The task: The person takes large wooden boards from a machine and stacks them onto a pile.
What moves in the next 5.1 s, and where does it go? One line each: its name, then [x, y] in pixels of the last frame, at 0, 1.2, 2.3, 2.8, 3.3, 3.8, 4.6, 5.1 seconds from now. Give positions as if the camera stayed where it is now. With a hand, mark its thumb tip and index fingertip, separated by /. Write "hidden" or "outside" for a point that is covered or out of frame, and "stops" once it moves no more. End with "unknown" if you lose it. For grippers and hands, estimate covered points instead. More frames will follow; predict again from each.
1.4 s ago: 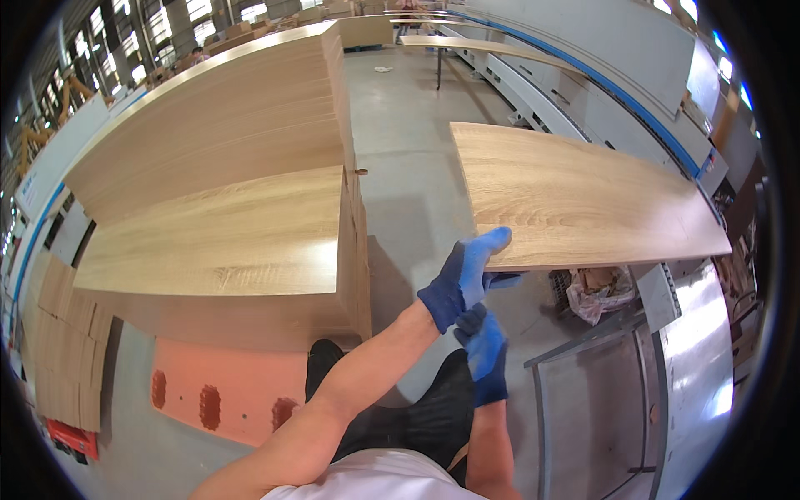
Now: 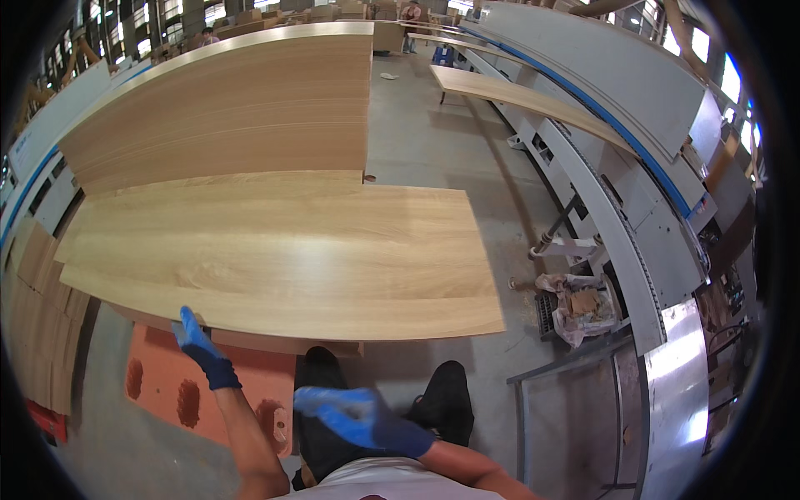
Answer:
light oak wooden board: [285, 260] [224, 225] [210, 241] [210, 241] [210, 241] hidden hidden hidden
light oak wooden board: [538, 101] [538, 101] [588, 242] [424, 301] [319, 282] [244, 245] [214, 229] [216, 217]
left hand: [180, 310]/[179, 306] [124, 266]/[130, 279] [531, 275]/[534, 276] [177, 342]/[192, 331] [125, 326]/[132, 313] [161, 277]/[156, 277] [131, 264]/[130, 272] [137, 258]/[132, 266]
right hand: [329, 410]/[315, 392] [344, 281]/[359, 292] [608, 324]/[592, 305] [657, 349]/[650, 334] [423, 369]/[407, 360] [461, 299]/[462, 282] [343, 275]/[365, 264] [333, 270]/[352, 262]

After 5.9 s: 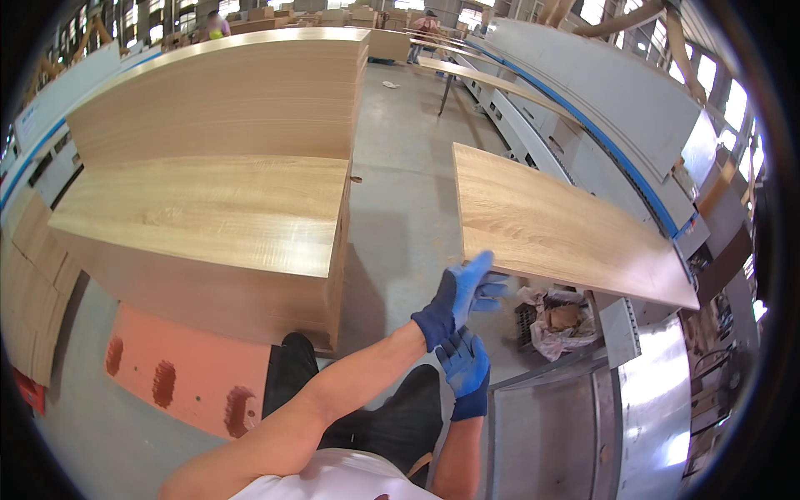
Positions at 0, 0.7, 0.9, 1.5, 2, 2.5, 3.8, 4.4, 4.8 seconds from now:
light oak wooden board: [569, 231] [396, 267] [281, 297] [245, 240] [184, 193] [190, 183] [128, 149] stops
light oak wooden board: [502, 85] [502, 85] [502, 85] [502, 85] [502, 85] [502, 85] [530, 220] [130, 204] [254, 236]
left hand: [491, 248]/[503, 261] [207, 294]/[225, 286] [128, 316]/[140, 302] [167, 267]/[170, 264] [134, 225]/[122, 235] [119, 218]/[117, 230] [428, 271]/[444, 282] [87, 298]/[98, 286] [110, 253]/[117, 251]
right hand: [476, 337]/[461, 326] [635, 372]/[619, 350] [631, 370]/[620, 350] [296, 365]/[282, 352] [352, 244]/[349, 242] [310, 235]/[323, 245] [557, 336]/[538, 315] [606, 382]/[597, 354] [226, 352]/[218, 345]

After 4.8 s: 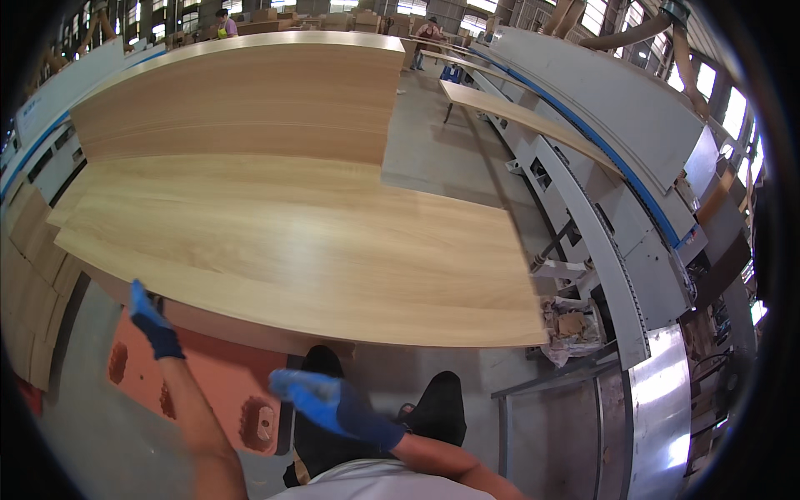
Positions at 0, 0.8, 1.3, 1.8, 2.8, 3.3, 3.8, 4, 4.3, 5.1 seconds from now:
light oak wooden board: [306, 262] [237, 195] [234, 174] [168, 145] [168, 145] [168, 145] hidden hidden hidden hidden
light oak wooden board: [535, 120] [535, 120] [535, 120] [535, 120] [469, 242] [317, 255] [232, 199] [223, 188] [219, 187] [217, 155]
left hand: [134, 280]/[141, 276] [132, 229]/[125, 241] [127, 214]/[119, 221] [395, 218]/[391, 214] [213, 264]/[230, 263] [83, 272]/[94, 263] [154, 225]/[148, 233] [147, 215]/[138, 229] [133, 209]/[130, 223] [141, 227]/[145, 228]
right hand: [303, 389]/[288, 381] [360, 252]/[368, 253] [341, 244]/[360, 243] [365, 329]/[357, 324] [649, 358]/[636, 338] [463, 332]/[440, 318] [408, 293]/[398, 275] [387, 234]/[385, 232] [346, 230]/[360, 231] [350, 228]/[342, 233]

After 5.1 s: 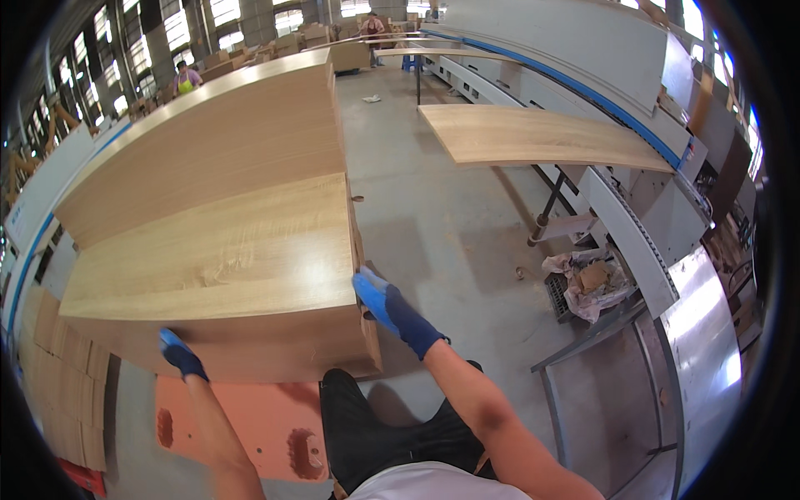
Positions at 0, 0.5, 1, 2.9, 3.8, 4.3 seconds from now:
light oak wooden board: [544, 135] [544, 135] [588, 214] [232, 265] [213, 255] [204, 249]
left hand: [167, 329]/[170, 327] [417, 306]/[435, 313] [514, 279]/[525, 283] [142, 306]/[143, 319] [123, 306]/[133, 318] [297, 344]/[304, 345]
right hand: [364, 279]/[358, 281] [478, 314]/[460, 311] [569, 303]/[549, 292] [392, 261]/[388, 264] [334, 273]/[351, 271] [381, 300]/[369, 306]

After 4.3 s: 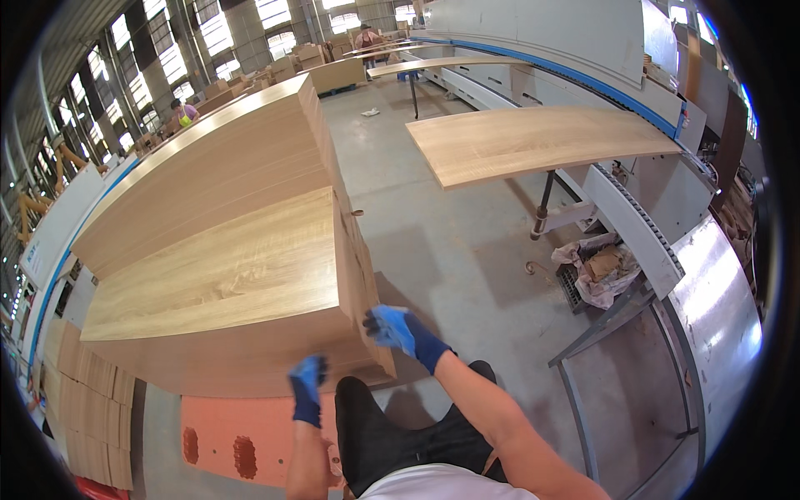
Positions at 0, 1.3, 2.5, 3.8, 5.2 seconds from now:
light oak wooden board: [538, 140] [432, 257] [236, 279] [193, 262] [193, 262]
light oak wooden board: [444, 61] [444, 61] [444, 61] [444, 61] [359, 305]
left hand: [306, 356]/[314, 356] [238, 343]/[251, 336] [158, 332]/[157, 338] [172, 302]/[165, 295] [153, 383]/[169, 369]
right hand: [380, 307]/[370, 313] [684, 278]/[664, 269] [428, 282]/[410, 291] [363, 286]/[353, 295] [624, 313]/[614, 291]

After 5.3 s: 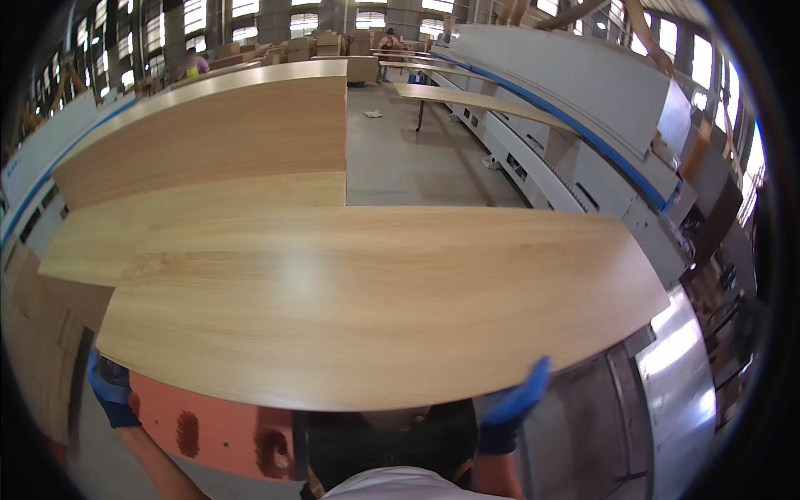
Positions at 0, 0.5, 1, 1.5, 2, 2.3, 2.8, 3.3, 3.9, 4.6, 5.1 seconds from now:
light oak wooden board: [375, 300] [286, 270] [241, 244] [214, 237] [208, 240] [203, 232] [202, 233] [202, 233] [202, 233] [202, 233] hidden
light oak wooden board: [488, 102] [488, 102] [488, 102] [488, 102] [488, 102] [488, 102] [488, 102] [552, 258] [363, 293] [297, 266] [237, 243]
left hand: [91, 352]/[104, 342] [138, 312]/[137, 306] [122, 281]/[124, 287] [99, 275]/[102, 288] [93, 274]/[98, 286] [106, 268]/[102, 272] [439, 255]/[440, 259] [503, 292]/[513, 298] [207, 316]/[223, 315] [131, 315]/[140, 306] [125, 273]/[131, 282]
right hand: [538, 365]/[524, 346] [343, 401]/[326, 392] [414, 254]/[407, 258] [347, 248]/[354, 252] [327, 258]/[332, 253] [334, 247]/[332, 258] [440, 343]/[420, 341] [574, 319]/[554, 306] [654, 318]/[641, 310] [288, 417]/[274, 395] [420, 259]/[398, 266]

